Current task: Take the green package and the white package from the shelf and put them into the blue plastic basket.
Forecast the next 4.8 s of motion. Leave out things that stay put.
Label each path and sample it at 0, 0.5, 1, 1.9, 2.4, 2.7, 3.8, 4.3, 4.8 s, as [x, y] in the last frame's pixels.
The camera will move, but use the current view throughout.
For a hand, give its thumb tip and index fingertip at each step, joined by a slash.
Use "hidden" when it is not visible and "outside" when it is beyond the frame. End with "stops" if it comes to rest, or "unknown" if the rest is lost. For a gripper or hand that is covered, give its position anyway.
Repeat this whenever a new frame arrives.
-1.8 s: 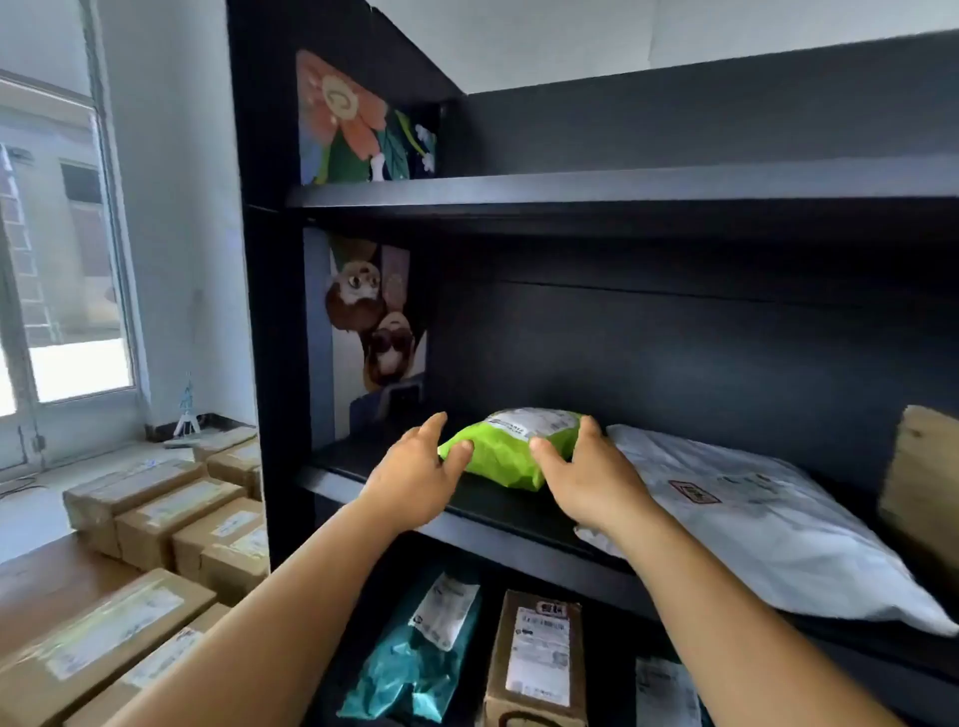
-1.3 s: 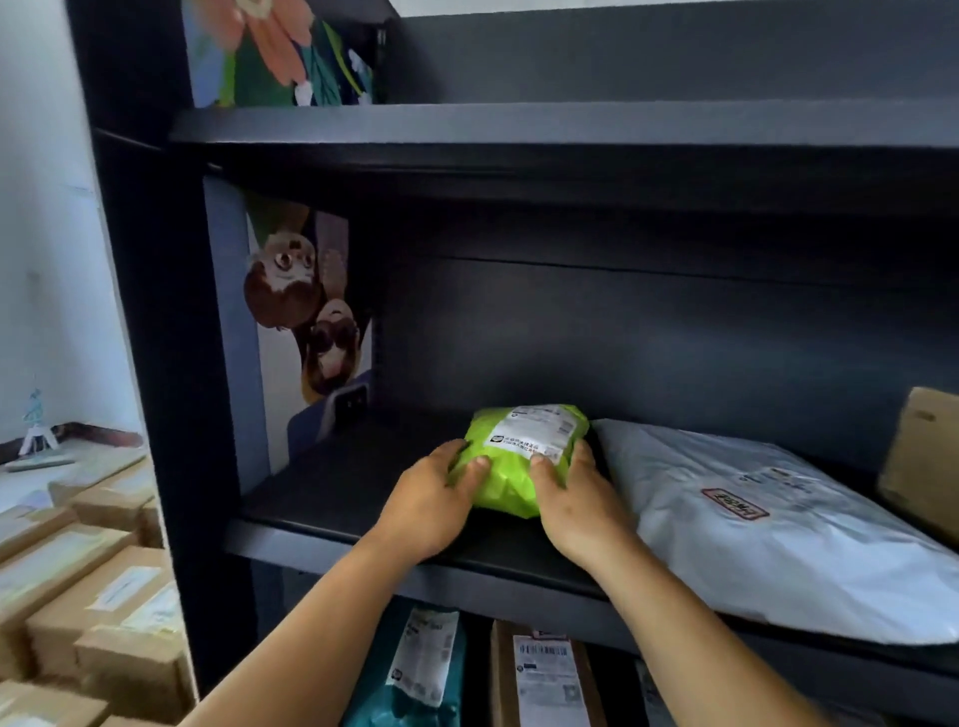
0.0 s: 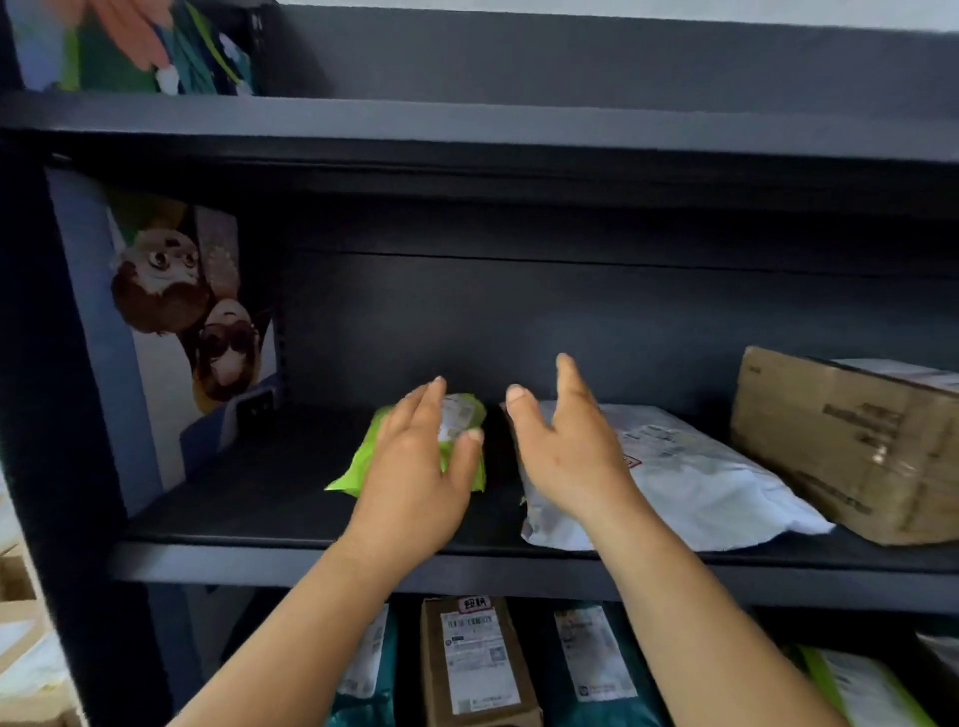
white plastic mailer package: [674, 480] [633, 476] [643, 475] [734, 484] hidden hidden hidden hidden hidden
left hand: [472, 421]/[437, 361] [573, 427]/[515, 423] [573, 461]/[541, 412] [613, 485]/[605, 379] unknown
right hand: [515, 381]/[564, 343] [711, 435]/[751, 426] [709, 461]/[712, 435] [801, 438]/[813, 365] unknown

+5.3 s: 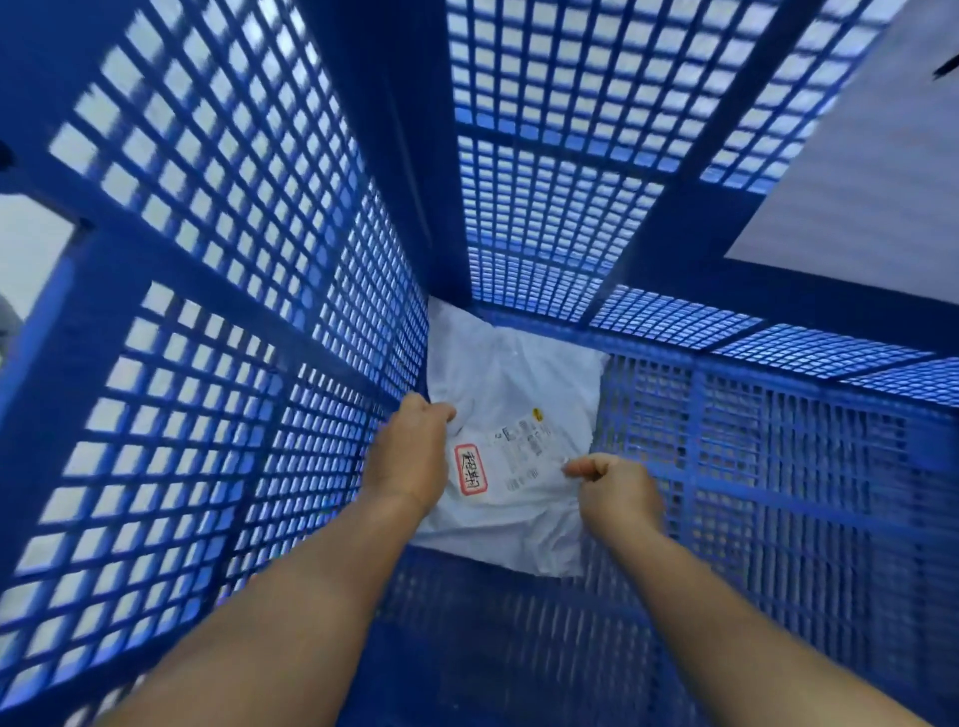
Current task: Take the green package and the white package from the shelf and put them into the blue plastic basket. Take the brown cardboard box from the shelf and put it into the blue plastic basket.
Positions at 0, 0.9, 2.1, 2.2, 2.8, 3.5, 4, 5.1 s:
white plastic mailer package: [506, 442] [527, 438] stops
left hand: [434, 428]/[449, 403] [551, 441]/[515, 360] unknown
right hand: [596, 481]/[565, 468] [670, 482]/[684, 405] unknown

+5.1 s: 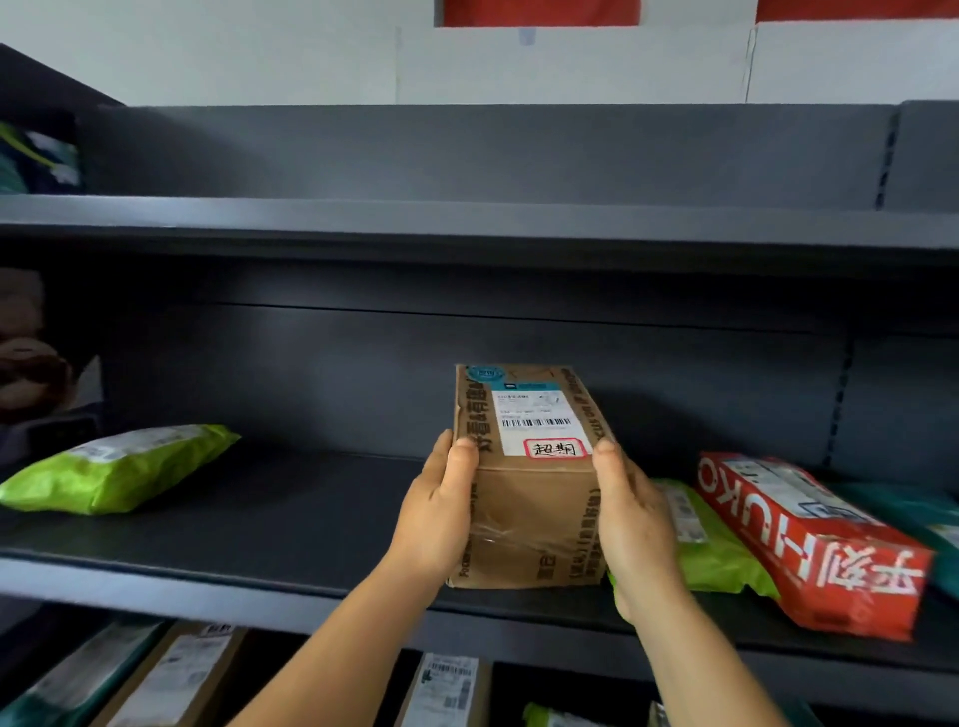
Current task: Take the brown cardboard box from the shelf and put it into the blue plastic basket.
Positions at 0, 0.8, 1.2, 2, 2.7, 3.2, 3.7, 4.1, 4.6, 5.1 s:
brown printed cardboard box with blue sticker: [529, 472] [446, 450] outside hidden hidden hidden hidden hidden hidden hidden
left hand: [468, 432]/[471, 423] [342, 524]/[367, 456] outside unknown
right hand: [603, 435]/[583, 453] [535, 492]/[520, 452] [121, 691]/[134, 600] unknown

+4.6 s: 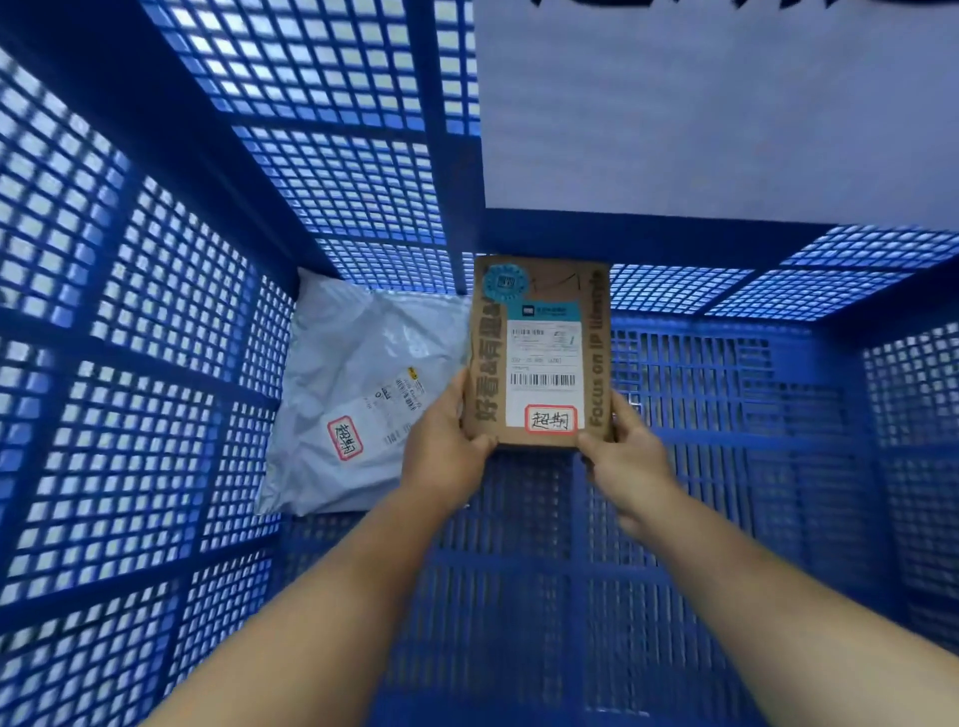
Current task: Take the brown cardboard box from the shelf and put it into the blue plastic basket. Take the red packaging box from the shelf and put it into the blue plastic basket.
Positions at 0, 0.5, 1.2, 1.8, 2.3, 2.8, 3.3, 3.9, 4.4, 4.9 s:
left hand: [487, 440]/[475, 363] [528, 462]/[466, 372] unknown
right hand: [578, 435]/[588, 385] [630, 444]/[676, 388] unknown

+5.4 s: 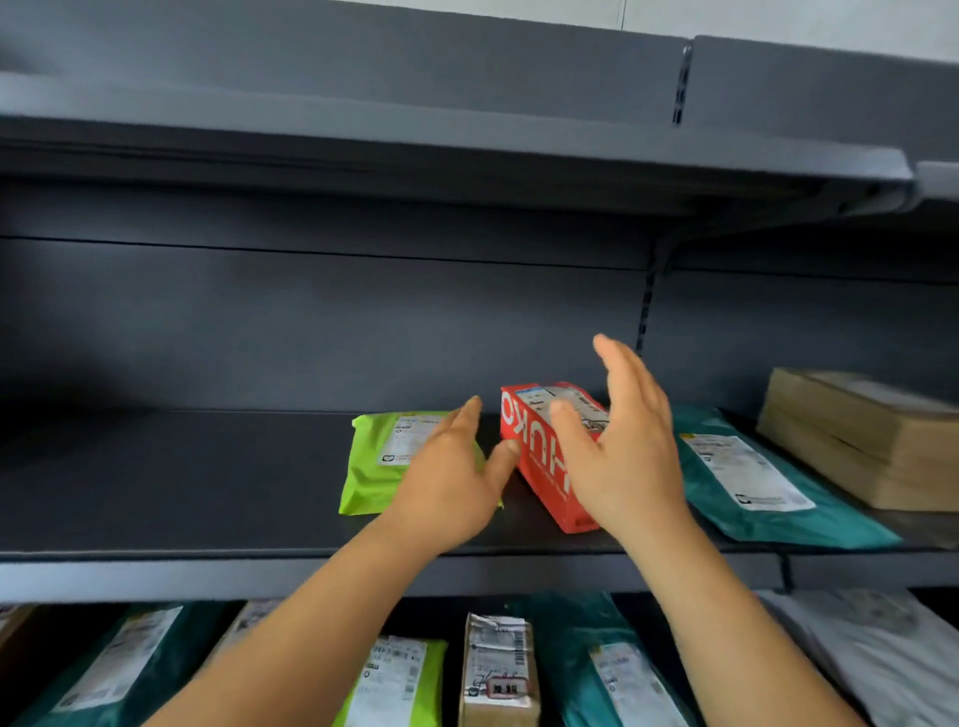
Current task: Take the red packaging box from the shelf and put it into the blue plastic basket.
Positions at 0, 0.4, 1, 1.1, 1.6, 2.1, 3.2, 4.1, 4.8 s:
red HUKO packaging box: [551, 450] [579, 450] [542, 394] [521, 387] [148, 498] hidden hidden hidden hidden
left hand: [513, 436]/[478, 387] [572, 427]/[556, 438] [510, 416]/[527, 381] [489, 412]/[503, 373] [27, 605]/[122, 488] unknown
right hand: [559, 397]/[595, 329] [628, 418]/[646, 415] [582, 401]/[568, 395] [562, 395]/[547, 385] [215, 507]/[206, 469] unknown

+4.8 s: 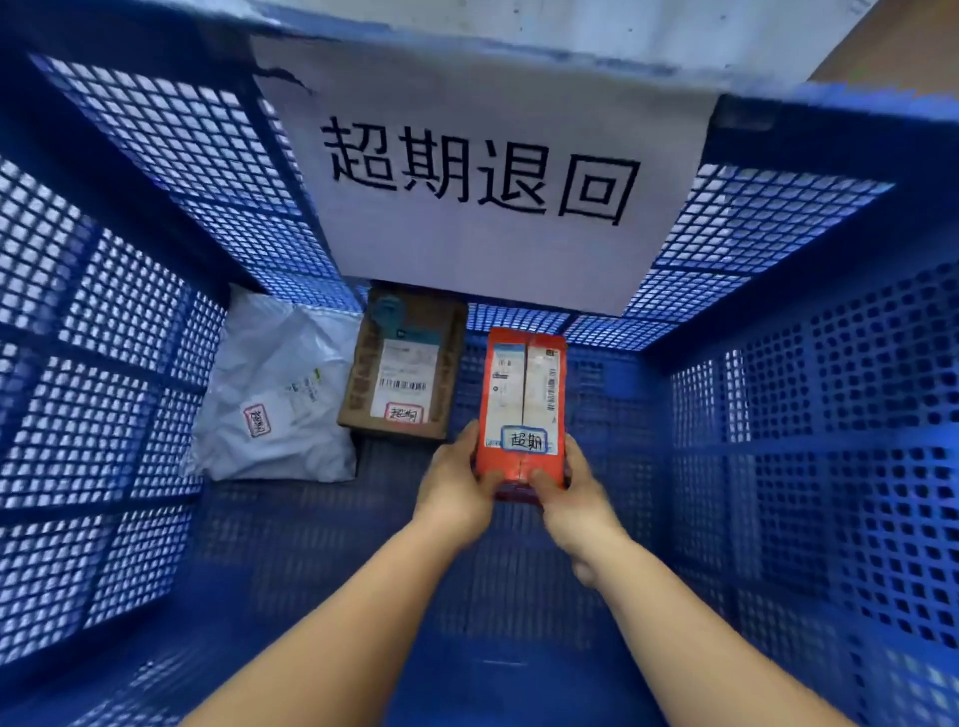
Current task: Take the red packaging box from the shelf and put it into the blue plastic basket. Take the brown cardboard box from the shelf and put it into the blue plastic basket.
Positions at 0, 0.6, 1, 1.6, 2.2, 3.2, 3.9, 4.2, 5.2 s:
red HUKO packaging box: [523, 408] [487, 384] [492, 373] [492, 373] [492, 373] hidden hidden hidden hidden
left hand: [498, 467]/[494, 421] [487, 466]/[464, 428] [491, 465]/[468, 430] [653, 510]/[616, 398] unknown
right hand: [536, 464]/[543, 424] [494, 441]/[494, 418] [506, 431]/[522, 413] [759, 489]/[784, 366] unknown

